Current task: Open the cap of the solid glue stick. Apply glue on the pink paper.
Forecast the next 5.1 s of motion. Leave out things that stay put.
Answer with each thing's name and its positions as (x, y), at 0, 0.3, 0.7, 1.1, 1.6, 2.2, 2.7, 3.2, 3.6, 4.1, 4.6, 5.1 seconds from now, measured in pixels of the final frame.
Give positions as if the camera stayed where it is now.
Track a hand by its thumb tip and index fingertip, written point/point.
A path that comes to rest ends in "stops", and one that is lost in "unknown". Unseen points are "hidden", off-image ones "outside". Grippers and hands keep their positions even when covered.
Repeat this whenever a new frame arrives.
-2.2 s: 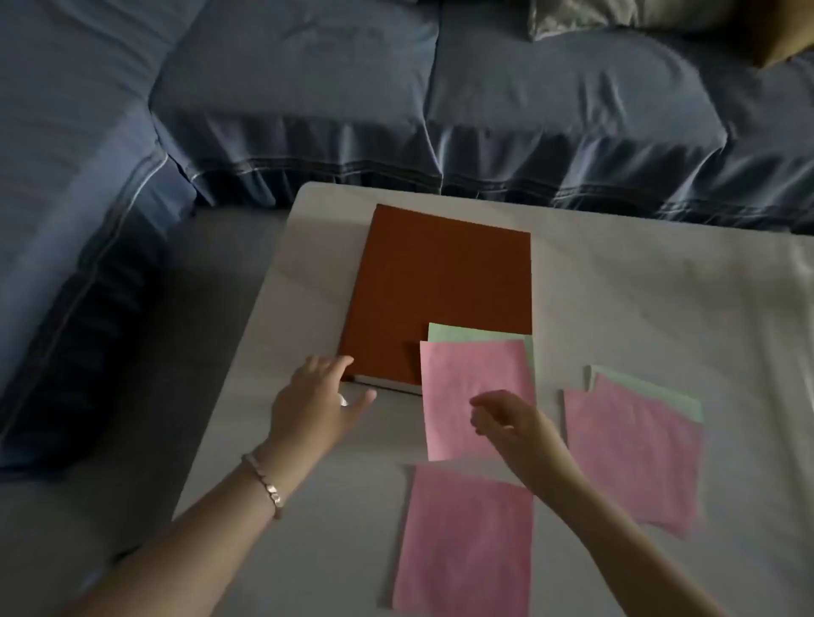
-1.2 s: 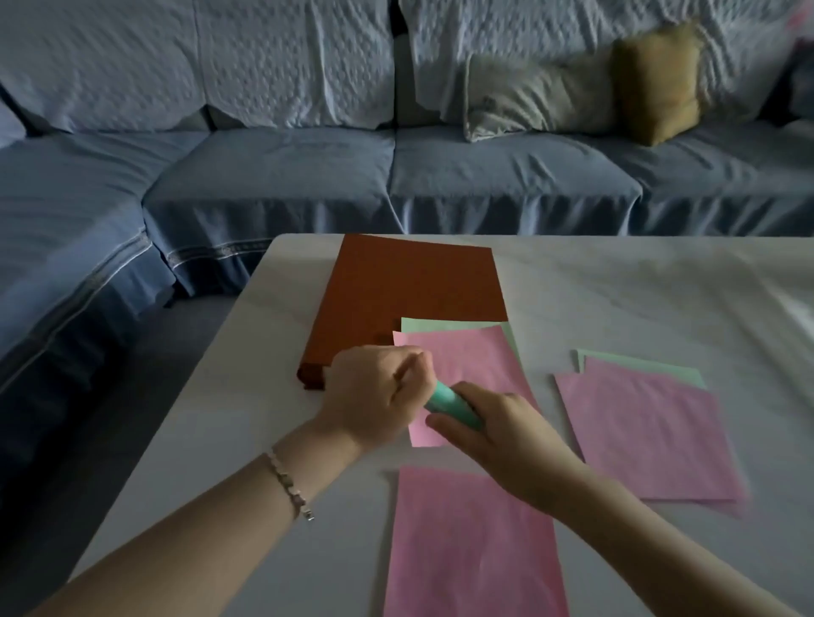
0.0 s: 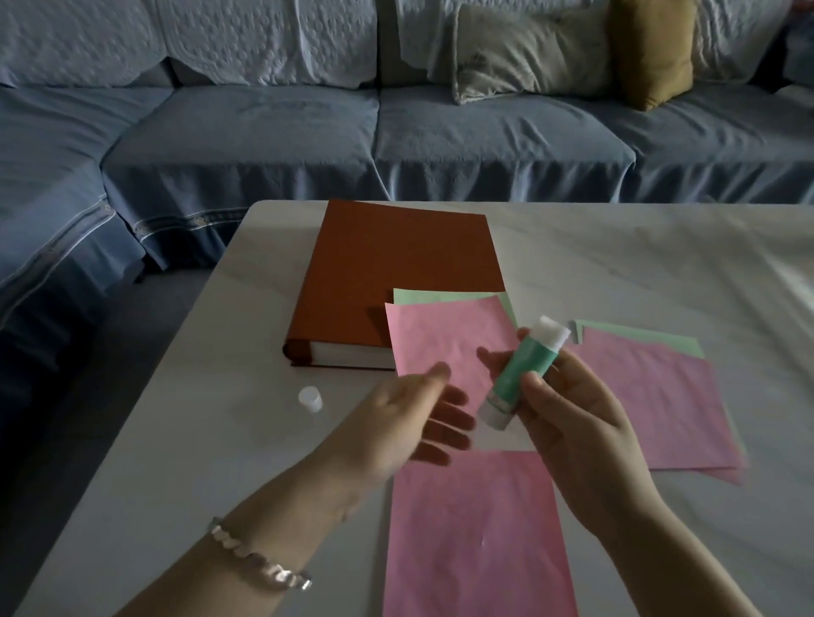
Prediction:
green and white glue stick: (524, 371) (527, 389) (532, 393) (542, 395) (537, 403) (529, 416) (551, 442) (621, 485) (569, 500) (567, 476) (600, 491) (561, 516)
left hand: (444, 360)/(472, 402) (498, 405)/(523, 425) (501, 420)/(508, 395) (503, 398)/(506, 397) (503, 418)/(504, 399) (512, 450)/(493, 413) (520, 485)/(509, 432) (534, 564)/(492, 468) (540, 568)/(495, 447) (537, 562)/(492, 441) stops
right hand: (541, 388)/(504, 341) (548, 398)/(509, 350) (554, 380)/(515, 371) (555, 385)/(518, 369) (553, 395)/(516, 378) (541, 405)/(508, 392) (549, 427)/(527, 423) (592, 490)/(609, 473) (548, 512)/(555, 508) (543, 483)/(545, 479) (555, 495)/(559, 476) (532, 527)/(538, 519)

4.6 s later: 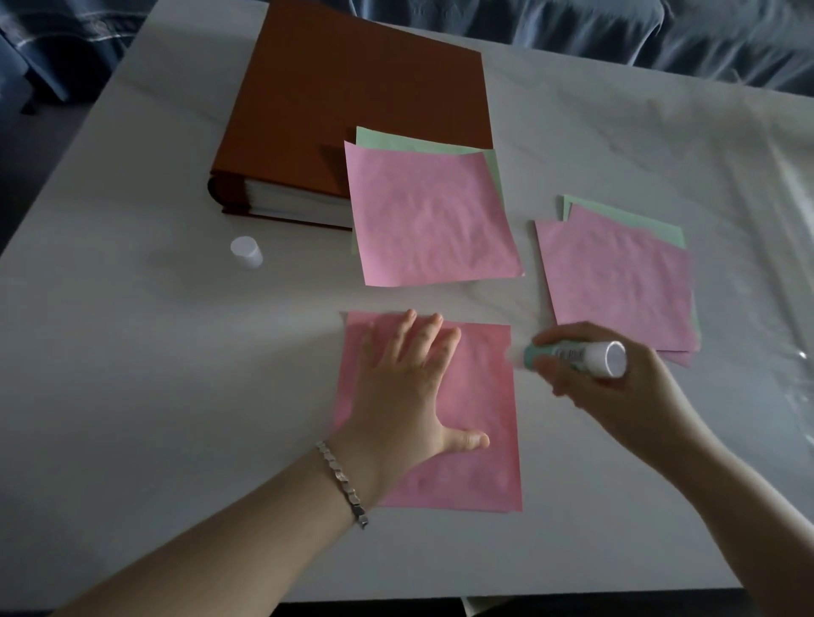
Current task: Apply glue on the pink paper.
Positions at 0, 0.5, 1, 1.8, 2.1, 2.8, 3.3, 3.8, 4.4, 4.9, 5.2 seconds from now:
green and white glue stick: (572, 357) (520, 384) (534, 313) (527, 342) (502, 380) (537, 361) (489, 370) (501, 325) (463, 328) (469, 368) (478, 304)
left hand: (489, 428)/(457, 310) (491, 426)/(457, 309) (488, 428)/(455, 310) (494, 430)/(444, 304) (488, 423)/(441, 302) (458, 443)/(399, 313) (451, 435)/(394, 343) (452, 439)/(389, 345) (450, 441)/(389, 350) (448, 438)/(397, 315) (450, 443)/(394, 345)
right hand: (523, 360)/(529, 343) (488, 393)/(495, 386) (498, 325)/(506, 314) (491, 359)/(498, 354) (471, 396)/(477, 388) (492, 372)/(501, 359) (454, 379)/(457, 374) (464, 340)/(471, 330) (436, 338)/(438, 330) (438, 382)/(443, 375) (449, 309)/(454, 303)

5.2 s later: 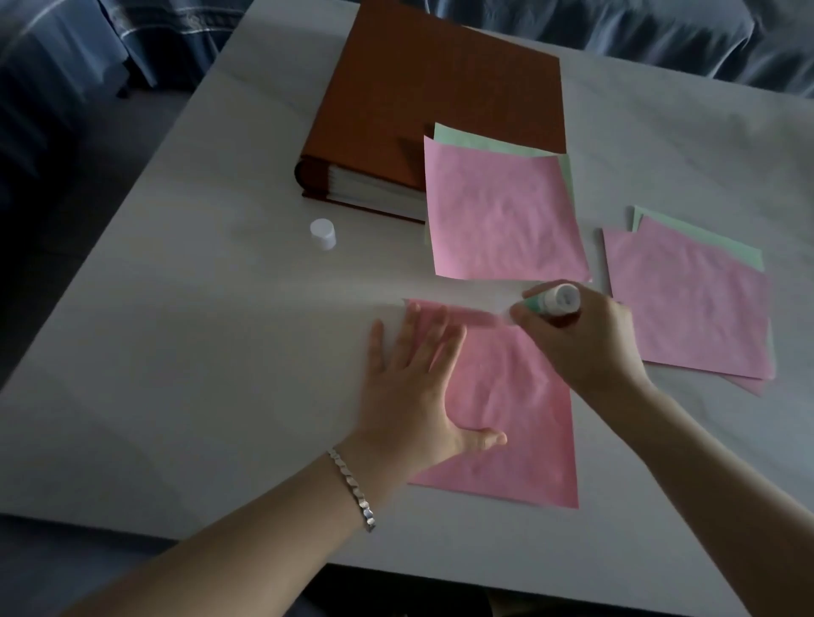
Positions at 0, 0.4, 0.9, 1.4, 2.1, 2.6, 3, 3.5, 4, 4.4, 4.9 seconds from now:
green and white glue stick: (546, 304) (515, 353) (542, 357) (559, 292) (527, 300) (504, 298) (510, 317) (539, 307) (591, 319) (473, 302) (444, 310)
left hand: (506, 437)/(451, 337) (504, 433)/(454, 323) (504, 433)/(450, 332) (506, 431)/(449, 336) (464, 409)/(413, 328) (450, 381)/(426, 294) (446, 388)/(424, 291) (431, 377)/(424, 304) (433, 378)/(425, 316) (429, 382)/(413, 313) (430, 392)/(411, 316)
right hand: (515, 306)/(520, 301) (484, 362)/(488, 357) (503, 359)/(509, 353) (523, 290)/(529, 295) (504, 299)/(520, 313) (469, 301)/(477, 310) (483, 314)/(493, 323) (510, 311)/(511, 323) (554, 320)/(557, 318) (446, 304)/(457, 312) (418, 311)/(438, 317)

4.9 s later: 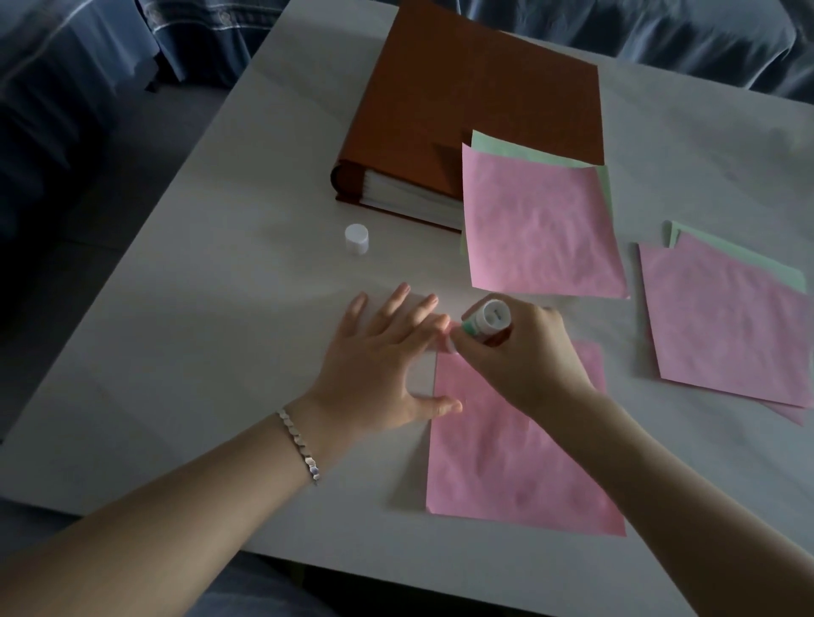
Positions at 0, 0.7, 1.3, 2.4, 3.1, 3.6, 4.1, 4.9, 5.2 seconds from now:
green and white glue stick: (481, 323) (480, 348) (502, 339) (521, 323) (541, 347) (609, 370) (549, 342) (518, 360) (492, 354)
pink paper sheet: (521, 425) (521, 425) (521, 425) (521, 425) (521, 425) (536, 384) (536, 365) stops
left hand: (463, 405)/(442, 325) (462, 424)/(449, 299) (461, 421)/(448, 299) (459, 424)/(448, 301) (458, 422)/(449, 300) (479, 382)/(461, 277) (478, 402)/(461, 332) (473, 439)/(450, 334) (473, 442)/(455, 323)
right hand: (455, 322)/(474, 329) (455, 359)/(465, 359) (476, 345)/(481, 344) (495, 333)/(498, 330) (513, 355)/(517, 356) (563, 375)/(573, 371) (511, 351)/(521, 349) (481, 369)/(487, 360) (463, 359)/(470, 356)

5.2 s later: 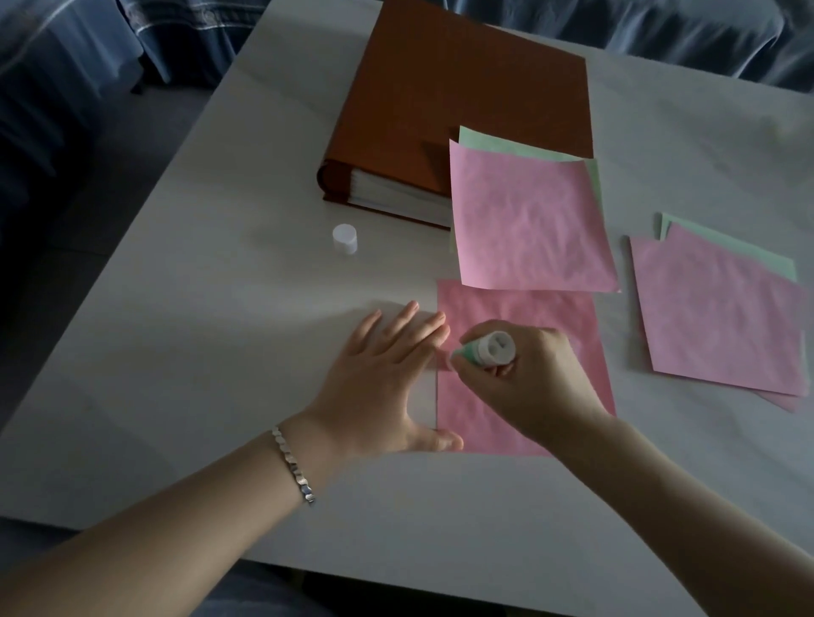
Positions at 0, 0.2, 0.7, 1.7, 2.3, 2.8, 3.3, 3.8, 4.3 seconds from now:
green and white glue stick: (482, 352) (491, 408) (473, 342) (511, 411) (522, 342) (537, 415) (549, 403) (550, 359) (564, 337)
left hand: (465, 441)/(446, 321) (466, 435)/(442, 329) (464, 444)/(443, 330) (464, 439)/(448, 314) (485, 432)/(485, 311) (496, 433)/(488, 312) (491, 434)/(489, 311) stops
right hand: (453, 358)/(461, 354) (460, 413)/(462, 407) (448, 347)/(455, 347) (479, 421)/(487, 418) (491, 347)/(502, 352) (504, 427)/(512, 427) (515, 406)/(522, 404) (516, 362)/(523, 360) (529, 345)/(536, 346)

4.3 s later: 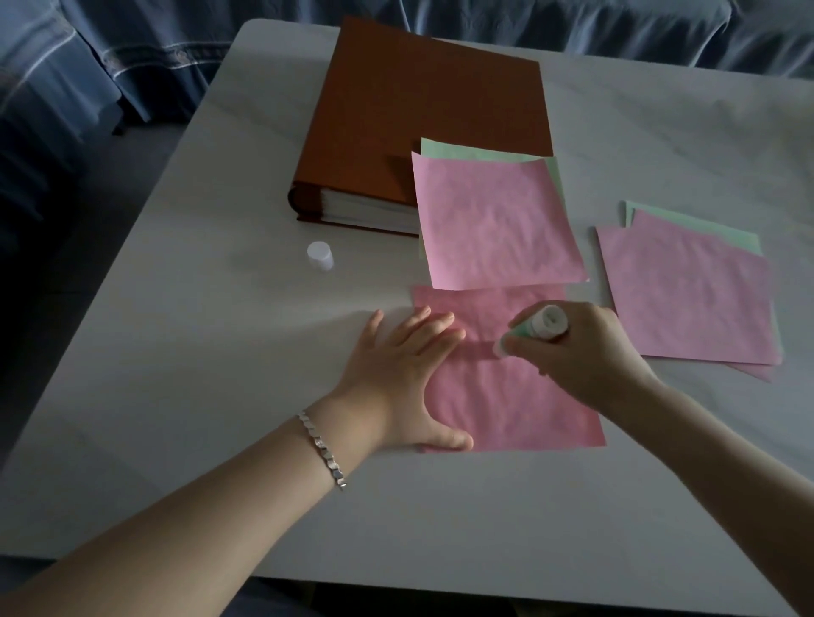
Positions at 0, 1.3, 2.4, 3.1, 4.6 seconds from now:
green and white glue stick: (534, 329) (641, 322) (616, 370) (562, 342) (604, 341)
pink paper sheet: (500, 365) (500, 369) (501, 398) stops
left hand: (475, 433)/(464, 316) (476, 408)/(461, 324) (504, 423)/(501, 318) (517, 417)/(483, 315) (516, 417)/(488, 315)
right hand: (503, 341)/(510, 341) (591, 327)/(602, 323) (574, 374)/(586, 367) (533, 351)/(536, 345) (560, 345)/(574, 347)

